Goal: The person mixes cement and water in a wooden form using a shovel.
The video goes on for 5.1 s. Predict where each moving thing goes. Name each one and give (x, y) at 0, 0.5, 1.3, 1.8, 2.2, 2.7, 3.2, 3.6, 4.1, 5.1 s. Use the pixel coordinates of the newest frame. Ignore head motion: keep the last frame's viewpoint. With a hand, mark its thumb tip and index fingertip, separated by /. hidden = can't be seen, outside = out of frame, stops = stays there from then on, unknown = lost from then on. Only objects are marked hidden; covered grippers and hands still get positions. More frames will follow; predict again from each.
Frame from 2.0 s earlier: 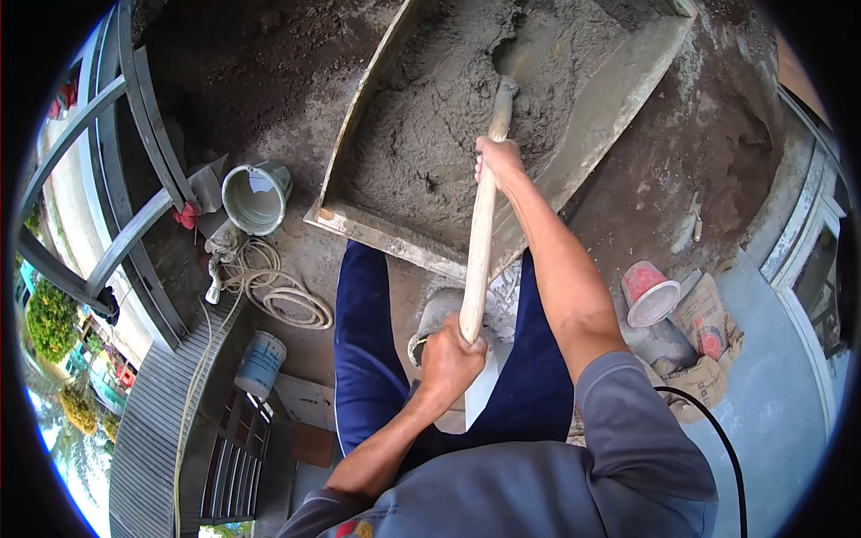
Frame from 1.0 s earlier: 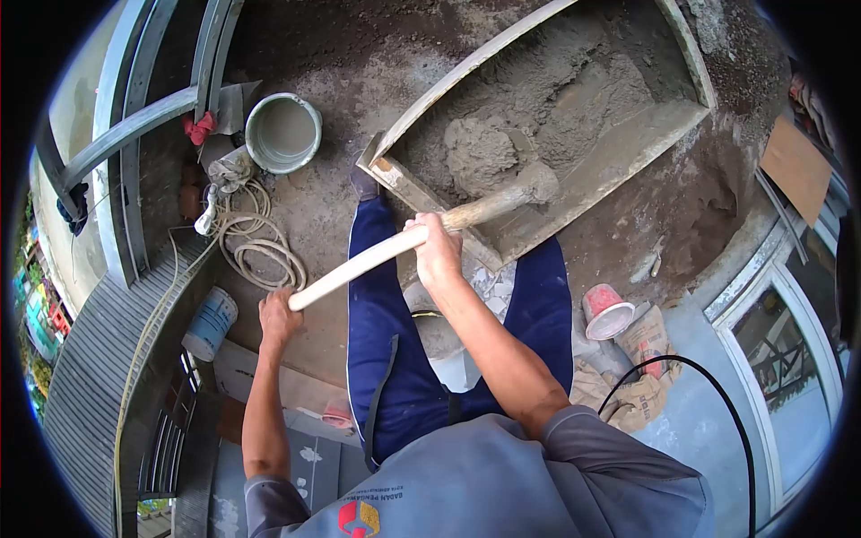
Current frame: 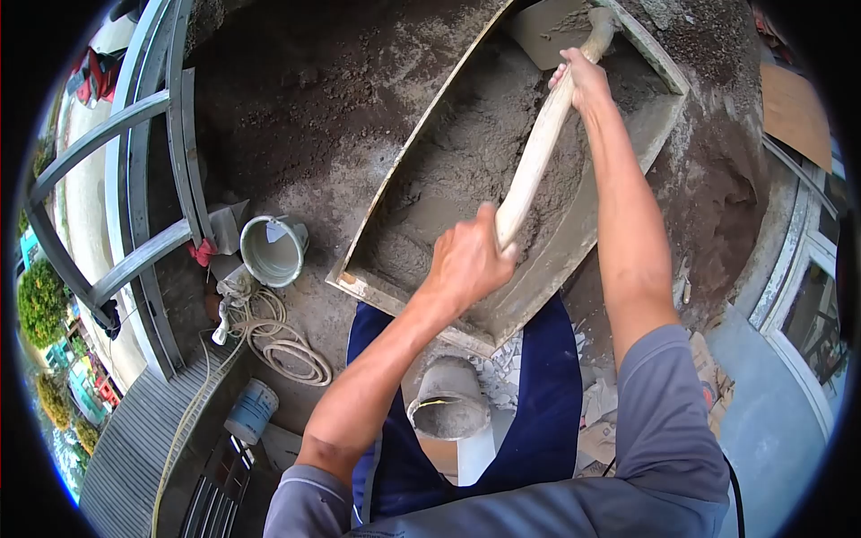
wooden-handled hoe (shovel): (560, 101) (456, 210) (422, 360) (390, 386) (493, 298) (578, 112) (522, 234) (467, 307) (440, 373) (557, 218)
left hand: (506, 248)/(486, 223) (441, 363)/(428, 355) (377, 522)/(362, 508) (307, 465)/(301, 454) (431, 448)/(420, 438) (541, 232)/(533, 223) (515, 375)/(501, 366) (467, 429)/(451, 422) (353, 499)/(346, 486) (494, 392)/(480, 376)
right hand: (558, 50)/(560, 59) (447, 170)/(450, 176) (426, 310)/(430, 316) (363, 385)/(372, 381) (483, 274)/(485, 280) (574, 70)/(573, 78) (507, 195)/(510, 200) (452, 275)/(456, 281) (444, 338)/(448, 344) (551, 173)/(551, 181)

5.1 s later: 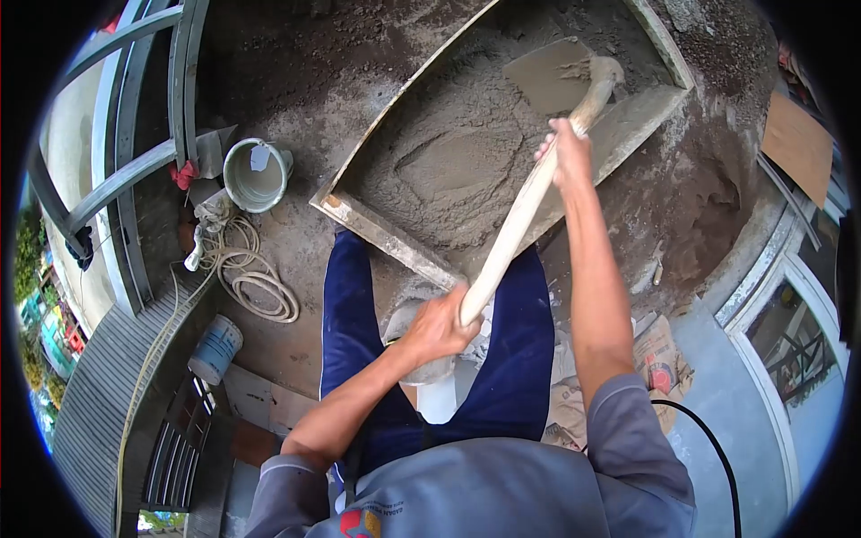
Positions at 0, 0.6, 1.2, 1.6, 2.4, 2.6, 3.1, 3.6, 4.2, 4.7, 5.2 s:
wooden-handled hoe (shovel): (554, 159) (466, 186) (427, 237) (460, 239) (410, 310) (422, 271) (582, 144) (519, 215) (470, 255) (464, 286) (406, 292)
left hand: (475, 318)/(462, 301) (420, 323)/(416, 310) (415, 364)/(407, 352) (484, 372)/(462, 360) (285, 380)/(287, 369) (314, 391)/(312, 381) (536, 261)/(528, 249) (476, 341)/(470, 328) (452, 365)/(442, 355) (381, 431)/(374, 414) (288, 354)/(291, 344)
right hand: (553, 120)/(551, 128) (460, 152)/(463, 159) (419, 203)/(422, 210) (443, 206)/(448, 211) (375, 304)/(390, 296) (412, 249)/(415, 256) (589, 107)/(589, 116) (523, 183)/(523, 190) (468, 223)/(469, 227) (465, 252)/(468, 258) (385, 286)/(396, 278)

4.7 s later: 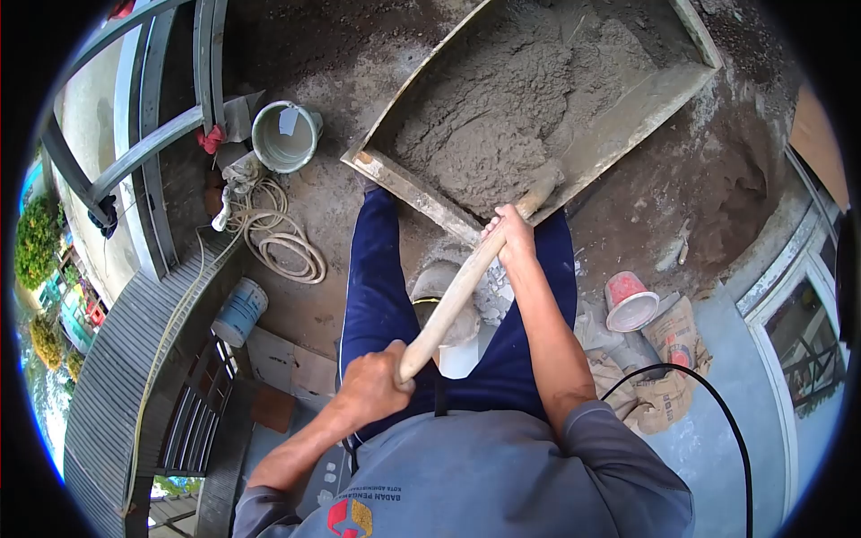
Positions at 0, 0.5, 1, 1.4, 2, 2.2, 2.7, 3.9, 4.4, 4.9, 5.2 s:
wooden-handled hoe (shovel): (494, 242) (437, 248) (452, 245) (478, 208) (484, 224) (482, 230) (491, 233) stops
left hand: (406, 380)/(401, 362) (315, 308)/(318, 298) (315, 364)/(310, 355) (387, 347)/(379, 329) (440, 345)/(439, 318) (441, 357)/(438, 330) (468, 359)/(464, 331) (380, 225)/(388, 171) (322, 321)/(317, 294) (373, 368)/(373, 344) (389, 359)/(389, 337)
right hand: (496, 207)/(499, 214) (416, 236)/(427, 230) (450, 228)/(449, 231) (545, 197)/(543, 203) (519, 408)/(518, 408) (437, 416)/(439, 414) (434, 401)/(429, 398) (372, 396)/(365, 387) (395, 422)/(392, 417) (342, 414)/(339, 407) (319, 402)/(315, 394)

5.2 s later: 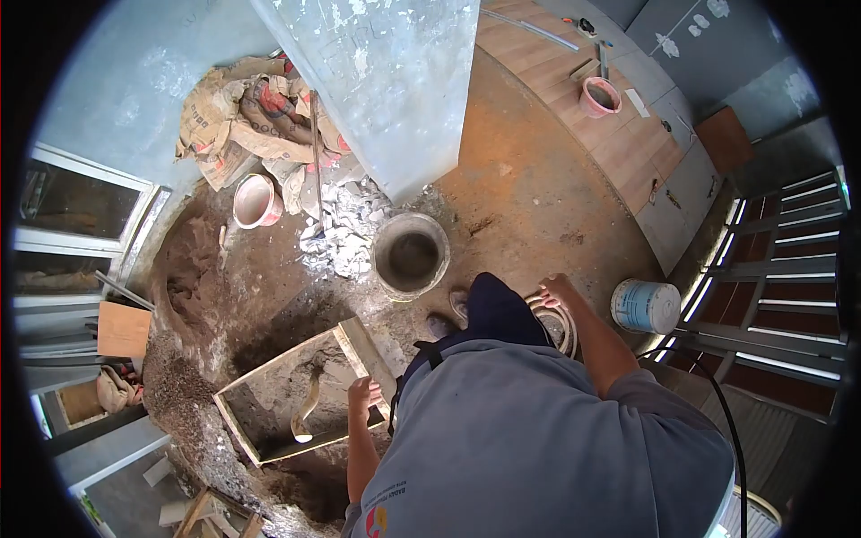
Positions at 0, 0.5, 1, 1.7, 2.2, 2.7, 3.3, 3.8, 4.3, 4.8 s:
large gray cement-stained bucket with yellow handle: (410, 254) (410, 254) (410, 254) (410, 254) (410, 254) (410, 254) (414, 255) (405, 276) (399, 337) (406, 358)
left hand: (369, 376)/(372, 377) (374, 371)/(374, 373) (411, 336)/(408, 341) (418, 340)/(419, 342) (432, 353)/(439, 354) (424, 306)/(427, 309) (395, 286)/(394, 304) (388, 277)/(397, 275) (379, 348)/(382, 342) (406, 380)/(404, 376)
right hand: (540, 281)/(542, 286) (546, 257)/(546, 264) (557, 211)/(559, 214) (530, 192)/(533, 196) (485, 187)/(491, 191) (478, 176)/(484, 177) (525, 184)/(531, 184) (495, 188)/(501, 188) (433, 200)/(438, 199) (378, 293)/(384, 290)

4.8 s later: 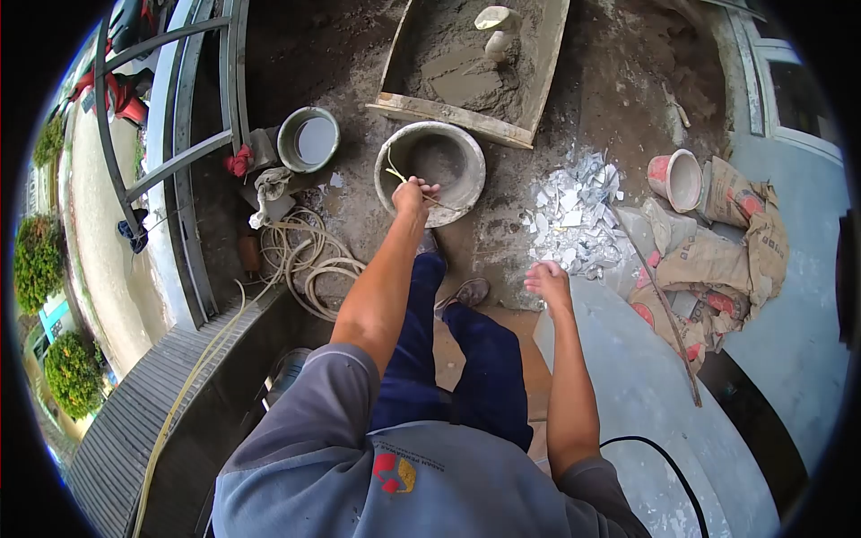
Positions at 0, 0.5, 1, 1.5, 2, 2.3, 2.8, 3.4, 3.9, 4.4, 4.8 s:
wooden-handled hoe (shovel): (495, 43) (495, 43) (495, 43) (494, 66) (494, 69) (500, 82) (524, 12) (529, 56) (548, 65) (440, 202) (409, 259)
large gray cement-stained bucket with yellow handle: (429, 174) (430, 176) (428, 194) (427, 190) stops
left hand: (413, 177)/(420, 180) (419, 163)/(426, 164) (401, 228)/(405, 234) (388, 188)/(392, 198) (529, 98)/(482, 103) (540, 174)/(518, 165) (543, 82)/(527, 83) (586, 63)/(562, 69) (630, 107)/(588, 106) (408, 365)/(399, 329) (386, 370)/(375, 358)
right hand: (538, 264)/(532, 266) (494, 159)/(491, 162) (522, 34)/(510, 62) (485, 46)/(480, 57) (475, 74)/(476, 81) (483, 76)/(486, 81) outside/(511, 0) (499, 54)/(506, 56) (516, 54)/(526, 57) (448, 158)/(454, 164) (403, 231)/(406, 233)

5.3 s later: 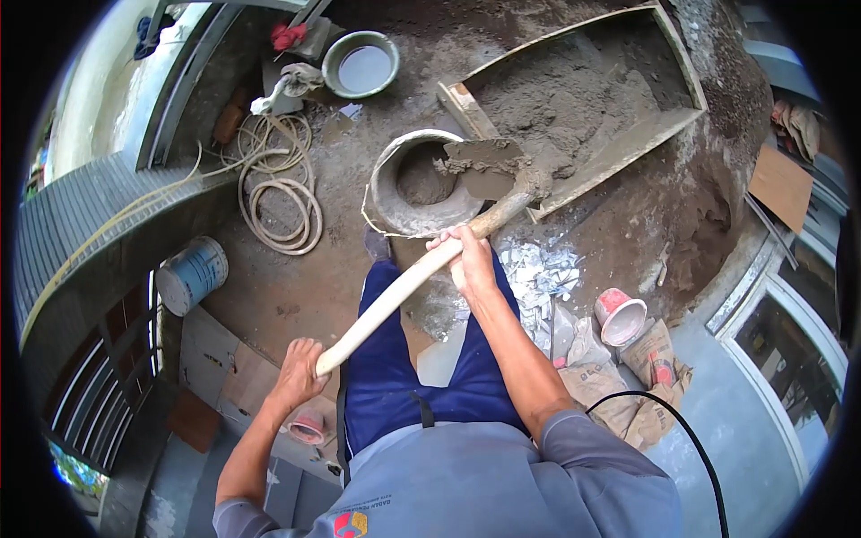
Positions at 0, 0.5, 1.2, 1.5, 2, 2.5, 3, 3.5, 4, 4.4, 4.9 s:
wooden-handled hoe (shovel): (451, 247) (644, 149) (626, 179) (644, 186) (529, 236) (382, 247) (371, 252) (398, 248) (418, 245) (462, 238) (621, 119)
left hand: (326, 371)/(323, 356) (608, 220)/(595, 209) (676, 240)/(651, 226) (703, 279)/(674, 259) (512, 403)/(494, 358) (298, 344)/(305, 321) (305, 323)/(307, 311) (328, 358)/(328, 349) (338, 354)/(333, 348) (376, 385)/(367, 374) (575, 229)/(565, 214)
right hand: (455, 226)/(452, 232) (641, 122)/(640, 127) (596, 148)/(599, 155) (610, 149)/(615, 157) (531, 178)/(536, 188) (412, 210)/(412, 212) (365, 238)/(366, 240) (401, 223)/(399, 229) (416, 226)/(413, 231) (465, 208)/(462, 214) (619, 88)/(617, 92)

